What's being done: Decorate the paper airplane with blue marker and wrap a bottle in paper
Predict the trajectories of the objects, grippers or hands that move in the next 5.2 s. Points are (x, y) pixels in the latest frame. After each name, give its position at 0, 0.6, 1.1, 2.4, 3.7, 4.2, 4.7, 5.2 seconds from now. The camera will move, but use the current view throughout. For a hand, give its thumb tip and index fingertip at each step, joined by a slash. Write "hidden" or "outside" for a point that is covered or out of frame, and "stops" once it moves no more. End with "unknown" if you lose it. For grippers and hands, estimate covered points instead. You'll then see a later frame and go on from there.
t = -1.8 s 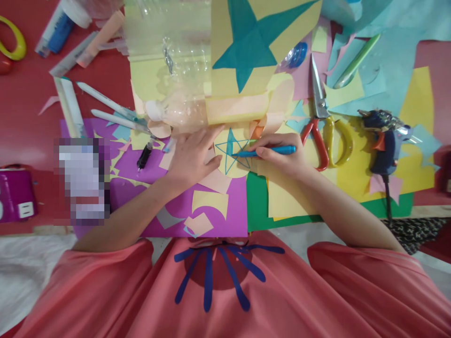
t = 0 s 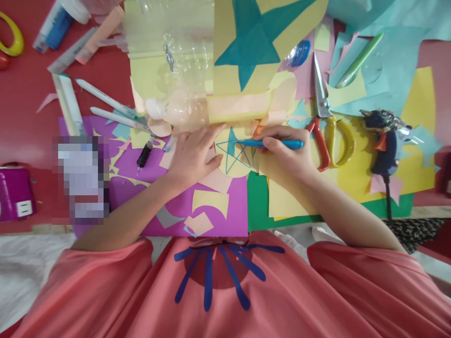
right hand: (261, 140)/(255, 145) (258, 147)/(254, 153) (259, 143)/(253, 148) (257, 148)/(254, 157) (263, 144)/(257, 151) (264, 139)/(258, 145) (262, 145)/(257, 154) (265, 140)/(259, 145)

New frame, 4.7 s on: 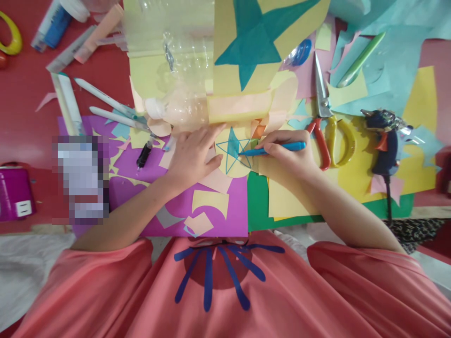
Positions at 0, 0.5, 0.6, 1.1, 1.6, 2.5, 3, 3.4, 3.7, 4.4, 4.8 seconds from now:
blue marker: (273, 149) (275, 143) (274, 144) (277, 145) (276, 146) (277, 144) (277, 145) (278, 145) (275, 148) (263, 157) (261, 158)
right hand: (262, 145)/(257, 154) (265, 140)/(259, 145) (264, 141)/(260, 147) (270, 142)/(263, 151) (267, 143)/(261, 152) (268, 141)/(261, 148) (271, 142)/(264, 150) (271, 143)/(266, 151) (263, 146)/(253, 148) (245, 161)/(243, 157) (245, 161)/(243, 161)

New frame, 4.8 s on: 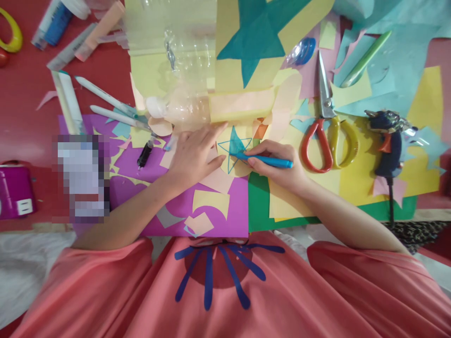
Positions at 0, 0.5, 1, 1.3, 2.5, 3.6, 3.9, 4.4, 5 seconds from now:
right hand: (246, 161)/(244, 161) (245, 168)/(246, 171) (249, 162)/(251, 166) (246, 159)/(245, 161) (244, 168)/(248, 172) (248, 161)/(251, 167) (248, 159)/(248, 162) (249, 161)/(252, 167) (248, 162)/(252, 169)

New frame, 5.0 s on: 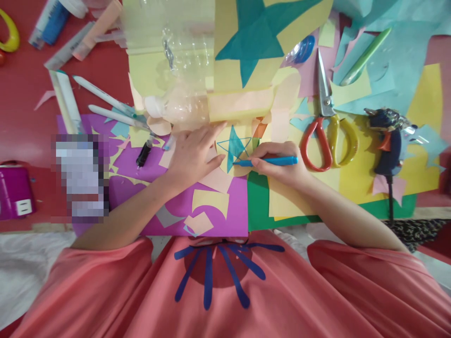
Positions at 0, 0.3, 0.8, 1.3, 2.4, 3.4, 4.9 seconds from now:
blue marker: (267, 162) (269, 159) (268, 161) (269, 160) (277, 152) stops
right hand: (247, 161)/(252, 168) (249, 158)/(251, 164) (248, 160)/(253, 168) (248, 157)/(255, 166) (259, 147)/(258, 157) (246, 152)/(248, 160) (248, 155)/(254, 163)

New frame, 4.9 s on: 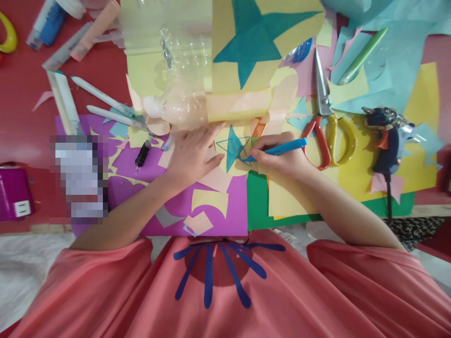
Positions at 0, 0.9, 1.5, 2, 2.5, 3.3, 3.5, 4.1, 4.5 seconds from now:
right hand: (246, 154)/(253, 163) (248, 145)/(252, 155) (249, 154)/(257, 162) (248, 148)/(250, 157) (253, 144)/(257, 155) (252, 153)/(262, 162) (252, 152)/(260, 161) (251, 151)/(255, 160) (253, 154)/(259, 163)

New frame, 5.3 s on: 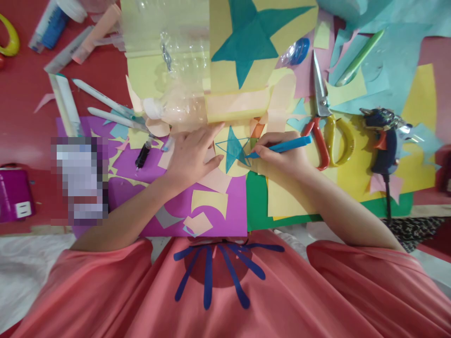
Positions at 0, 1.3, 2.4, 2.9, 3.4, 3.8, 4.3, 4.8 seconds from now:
blue marker: (279, 147) (280, 145) (281, 149) (280, 152) (281, 149) (281, 151) (282, 150) (292, 173)
right hand: (252, 148)/(255, 158) (253, 143)/(253, 150) (254, 151)/(258, 161) (253, 156)/(259, 166) (255, 151)/(258, 161) (254, 158)/(260, 165) (254, 156)/(260, 165) (264, 192)/(249, 193)

